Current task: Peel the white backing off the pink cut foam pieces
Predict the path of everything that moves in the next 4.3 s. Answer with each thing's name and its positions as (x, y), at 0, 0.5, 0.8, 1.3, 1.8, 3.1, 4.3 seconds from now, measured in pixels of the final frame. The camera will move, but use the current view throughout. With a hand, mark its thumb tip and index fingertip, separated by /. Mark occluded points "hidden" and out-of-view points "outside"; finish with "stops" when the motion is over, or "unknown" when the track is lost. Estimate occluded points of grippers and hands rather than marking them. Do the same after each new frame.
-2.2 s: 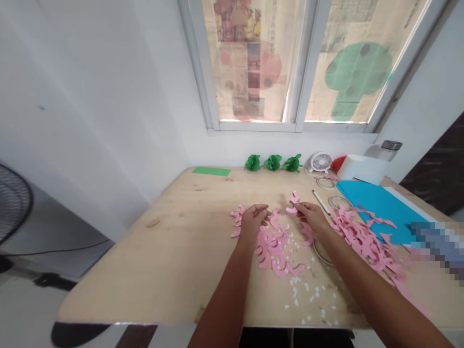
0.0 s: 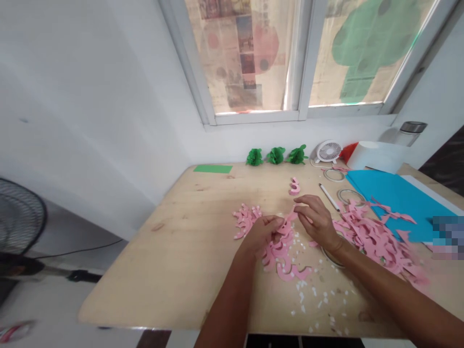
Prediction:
pink curly foam cutout: (289, 217) (286, 218) (290, 219) (299, 217) (289, 219) (291, 232) (292, 234)
left hand: (284, 221)/(284, 229) (286, 220)/(285, 225) (286, 221)/(286, 220) (284, 227)/(286, 228) (286, 222)/(286, 209) (287, 223)/(286, 214) (288, 224)/(291, 221)
right hand: (301, 213)/(293, 213) (296, 213)/(291, 215) (294, 216)/(296, 226) (302, 211)/(304, 219) (292, 223)/(293, 231) (290, 225)/(294, 232) (292, 226)/(290, 229)

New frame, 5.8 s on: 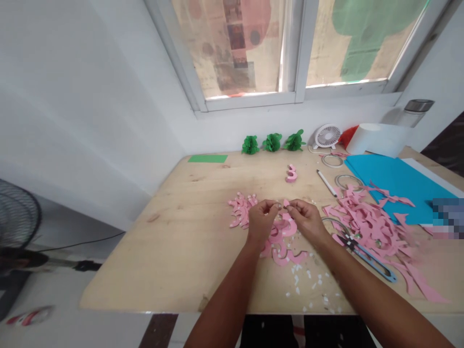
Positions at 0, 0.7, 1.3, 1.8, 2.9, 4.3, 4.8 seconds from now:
pink curly foam cutout: (288, 218) (287, 221) (287, 222) (287, 223) (291, 216) (291, 209) (291, 209)
left hand: (279, 207)/(281, 207) (278, 206)/(280, 207) (278, 208)/(280, 207) (281, 211)/(284, 210) (277, 203)/(279, 204) (288, 213)/(288, 212) (288, 213)/(288, 213)
right hand: (288, 208)/(285, 211) (286, 211)/(285, 215) (285, 212)/(285, 219) (286, 212)/(282, 216) (293, 204)/(290, 209) (292, 205)/(297, 216) (293, 205)/(296, 215)

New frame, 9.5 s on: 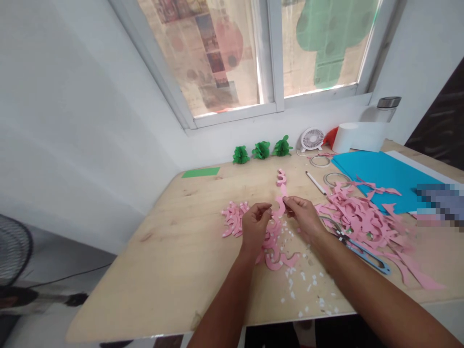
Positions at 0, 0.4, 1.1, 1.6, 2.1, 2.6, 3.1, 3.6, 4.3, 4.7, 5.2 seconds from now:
left hand: (272, 212)/(272, 206) (270, 210)/(269, 206) (272, 213)/(274, 214) (272, 212)/(273, 210) (272, 212)/(273, 212) (271, 214)/(273, 215) (272, 212)/(272, 211) (272, 212)/(273, 213) stops
right hand: (284, 199)/(284, 209) (274, 211)/(276, 216) (277, 208)/(277, 212) (277, 208)/(278, 213) stops

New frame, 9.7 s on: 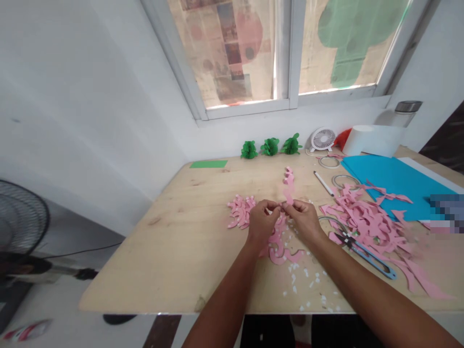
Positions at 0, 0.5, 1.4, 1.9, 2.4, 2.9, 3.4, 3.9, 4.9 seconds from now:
pink curly foam cutout: (289, 194) (288, 195) (289, 195) (294, 193) (295, 192) (287, 193) (282, 199) (281, 203) (278, 204)
pink curly foam cutout: hidden hidden hidden (284, 221) (280, 210) (268, 203) (262, 204) (269, 204) (274, 207)
left hand: (279, 209)/(280, 209) (276, 210)/(277, 210) (265, 205)/(270, 202) (285, 227)/(281, 224) (279, 216)/(275, 215) (269, 200)/(264, 203) (267, 200)/(263, 204) (266, 203)/(264, 194) (272, 205)/(268, 204)
right hand: (283, 205)/(282, 210) (283, 205)/(284, 213) (284, 203)/(285, 210) (288, 201)/(288, 209) (289, 199)/(289, 208) (281, 207)/(286, 216) (278, 211)/(283, 220) (277, 211)/(283, 221) (274, 217)/(281, 225)

